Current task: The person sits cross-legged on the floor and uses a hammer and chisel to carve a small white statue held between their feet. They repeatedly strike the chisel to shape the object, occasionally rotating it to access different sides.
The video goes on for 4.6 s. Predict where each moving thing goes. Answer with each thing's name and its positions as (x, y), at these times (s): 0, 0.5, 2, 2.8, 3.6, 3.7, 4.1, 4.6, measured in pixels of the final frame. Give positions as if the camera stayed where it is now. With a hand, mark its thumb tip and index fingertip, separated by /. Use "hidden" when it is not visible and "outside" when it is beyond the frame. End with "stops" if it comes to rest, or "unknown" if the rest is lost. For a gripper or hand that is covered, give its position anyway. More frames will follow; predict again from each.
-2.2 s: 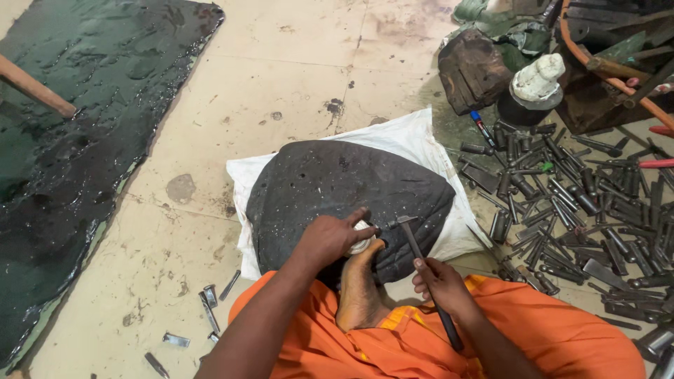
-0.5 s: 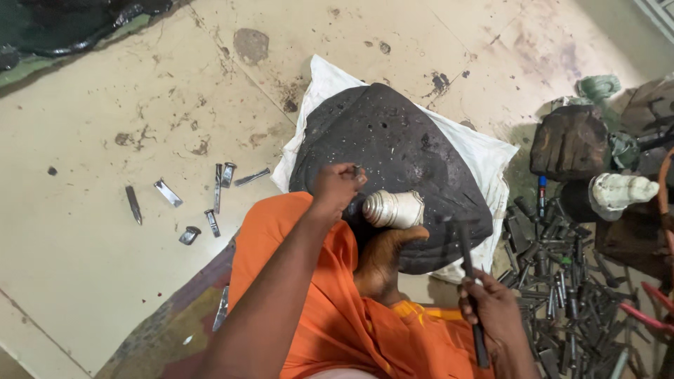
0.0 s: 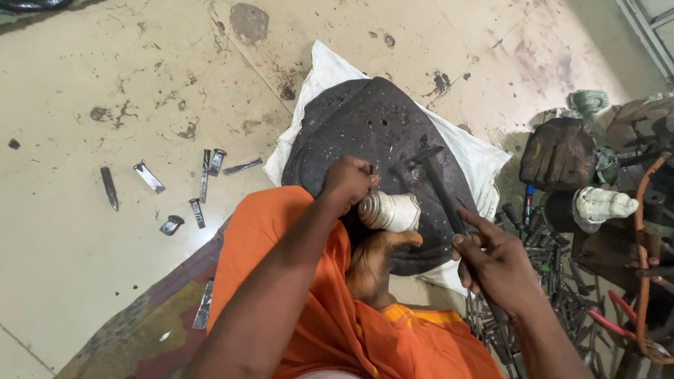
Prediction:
black-handled hammer: (463, 232) (461, 205) (482, 179) (488, 211) (483, 236) (454, 247) (478, 244) (497, 272)
small steel chisel: (373, 175) (381, 190) (388, 199) (388, 203) (392, 205) stops
left hand: (375, 181)/(371, 181) (384, 192)/(383, 188) (390, 206)/(390, 198) (389, 209)/(375, 209) (388, 213)/(385, 206) (389, 217)/(387, 206) (389, 216)/(394, 203) (391, 214)/(397, 202)
right hand: (455, 239)/(460, 213) (459, 207)/(455, 187) (486, 199)/(476, 188) (490, 239)/(484, 217) (484, 265)/(483, 239) (476, 273)/(476, 246) (478, 280)/(480, 254) (485, 302)/(506, 273)

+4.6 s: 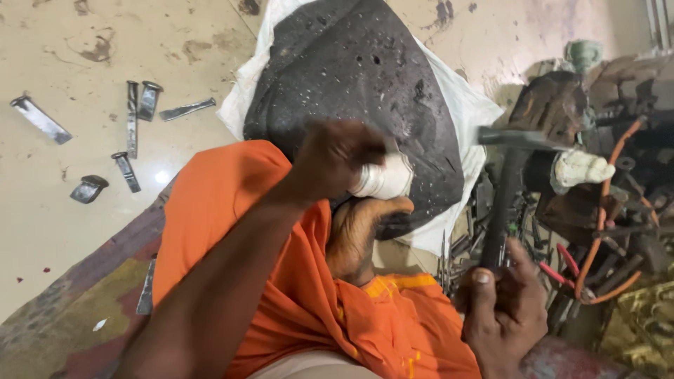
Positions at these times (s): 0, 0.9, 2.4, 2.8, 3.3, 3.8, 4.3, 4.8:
black-handled hammer: (497, 234) (443, 192) (409, 220) (414, 238) (394, 242) (423, 201) (415, 139) (410, 127)
small white ridged statue: (381, 177) (381, 177) (381, 177) (381, 177) (381, 177) (381, 177) (373, 161) (369, 153)
small steel chisel: (383, 147) (359, 137) (352, 156) (352, 162) (350, 172) (315, 121) (329, 131) (324, 122)
left hand: (378, 159)/(387, 143) (352, 144)/(360, 131) (337, 156)/(360, 148) (340, 158)/(361, 153) (342, 168)/(358, 167) (317, 131)/(325, 118) (330, 143)/(338, 134) (331, 129)/(333, 121)
right hand: (478, 266)/(507, 235) (437, 231)/(448, 193) (413, 248)/(423, 222) (407, 253)/(410, 243) (397, 253)/(405, 238) (401, 199)/(413, 200) (392, 144)/(412, 139) (392, 132)/(409, 131)

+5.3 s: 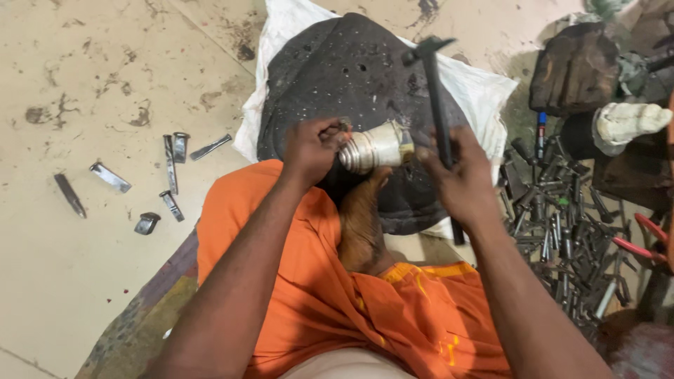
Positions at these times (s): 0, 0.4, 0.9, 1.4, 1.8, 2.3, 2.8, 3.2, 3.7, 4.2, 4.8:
black-handled hammer: (443, 139) (442, 132) (425, 153) (445, 163) (488, 116) (468, 142) (482, 149) (437, 184) (444, 195) (441, 205) (431, 210)
small white ridged statue: (376, 147) (391, 153) (381, 166) stops
small steel chisel: (340, 128) (360, 137) (337, 131) (363, 134) (361, 134) (366, 138) (364, 140) (361, 141) (361, 149) (358, 157) (355, 167)
left hand: (344, 135)/(347, 124) (367, 145)/(368, 139) (344, 138)/(346, 127) (366, 144)/(364, 134) (364, 141)/(363, 133) (369, 142)/(367, 128) (367, 147)/(367, 134) (363, 150)/(364, 136) (359, 153)/(362, 144) (358, 157)/(361, 150) (344, 173)/(361, 158)
right hand: (421, 153)/(434, 141) (413, 140)/(430, 130) (405, 162)/(426, 156) (432, 166)/(434, 143) (479, 116)/(483, 79) (453, 162)/(454, 129) (473, 166)/(474, 137) (451, 191)/(448, 157) (450, 213)/(447, 176) (445, 228)/(438, 194) (436, 235)/(432, 207)

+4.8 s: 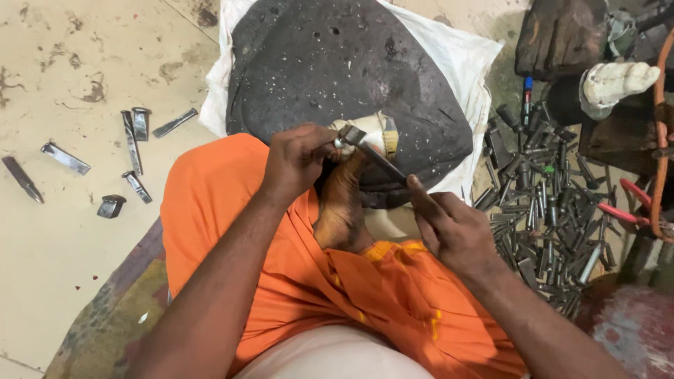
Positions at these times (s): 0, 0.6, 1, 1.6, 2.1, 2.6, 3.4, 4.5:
black-handled hammer: (409, 185) (412, 204) (435, 217) hidden hidden hidden (438, 218) (438, 218)
small white ridged statue: (364, 137) (364, 137) (364, 137) (355, 135) (407, 132) (458, 256) (444, 290) (414, 316)
small steel chisel: (334, 144) (333, 158) (200, 178) hidden hidden hidden hidden hidden
left hand: (323, 151)/(339, 134) (326, 154)/(339, 142) (198, 184)/(203, 171) (170, 261)/(167, 255) (231, 191)/(216, 170) (421, 280)/(416, 160) (423, 308)/(447, 202) (397, 354)/(418, 207)
right hand: (418, 211)/(412, 183) (416, 217)/(412, 194) (435, 217)/(438, 196) (337, 163)/(332, 112) (382, 139)/(410, 107) (400, 248)/(453, 199) (387, 271)/(434, 236) (417, 270)/(425, 234)

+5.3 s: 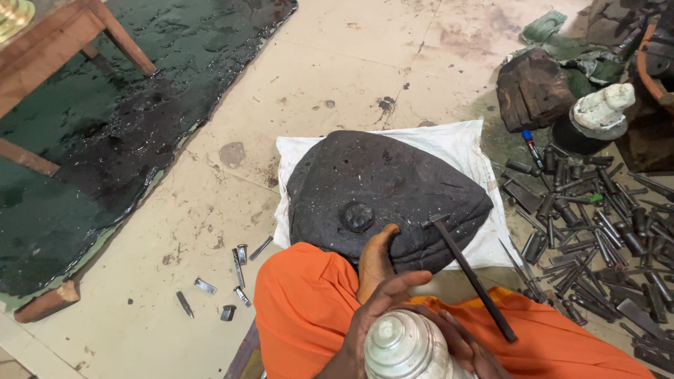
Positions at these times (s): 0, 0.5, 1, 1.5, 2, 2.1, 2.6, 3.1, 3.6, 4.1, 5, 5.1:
small white ridged statue: (411, 351) (412, 350) (427, 339) (449, 359) (455, 370) (457, 372) (464, 377) (466, 373) (461, 375) (452, 369) (401, 221) (397, 218)
left hand: (375, 357)/(428, 269) (385, 327)/(431, 279) (416, 378)/(422, 285) outside/(441, 301) outside/(442, 337) outside/(446, 341) outside/(467, 333) outside/(440, 319) outside/(445, 313) outside/(437, 297) (410, 236)/(384, 200) (406, 235)/(375, 199)
right hand: (486, 332)/(475, 299) (495, 331)/(477, 302) (499, 329)/(476, 302) (510, 325)/(472, 314) (511, 336)/(481, 309) (514, 335)/(479, 306) (514, 351)/(487, 316) (530, 364)/(510, 320) (520, 356)/(493, 319) (499, 344)/(478, 309) (410, 229)/(416, 202) (405, 232)/(407, 199)

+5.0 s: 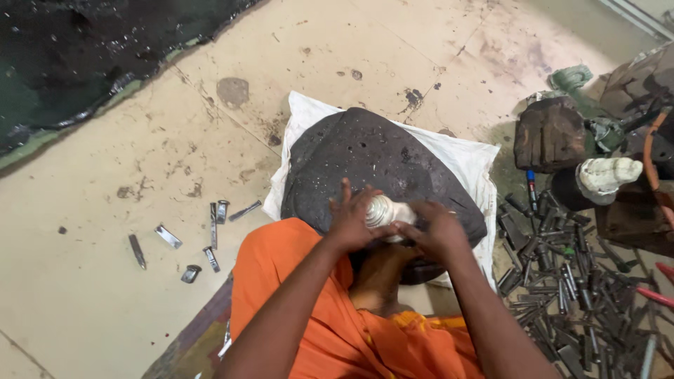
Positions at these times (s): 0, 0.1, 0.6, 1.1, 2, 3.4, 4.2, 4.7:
black-handled hammer: hidden hidden hidden hidden hidden (468, 285) (442, 236) (460, 197)
small white ridged statue: (390, 216) (385, 211) (389, 219) (387, 221) (383, 223) (377, 224) stops
small steel chisel: hidden hidden hidden hidden hidden (214, 233) (367, 201) (376, 204)
left hand: (397, 233)/(380, 190) (391, 231)/(369, 185) (391, 241)/(374, 192) (383, 245)/(368, 202) (375, 226)/(372, 201) (231, 230)/(233, 220) (369, 204)/(366, 199) (378, 208)/(377, 197)
right hand: (398, 227)/(411, 202) (393, 228)/(403, 196) (400, 223)/(417, 202) (401, 226)/(412, 203) (412, 225)/(411, 209) (459, 273)/(456, 258) (440, 240)/(438, 213) (458, 205)/(456, 186)

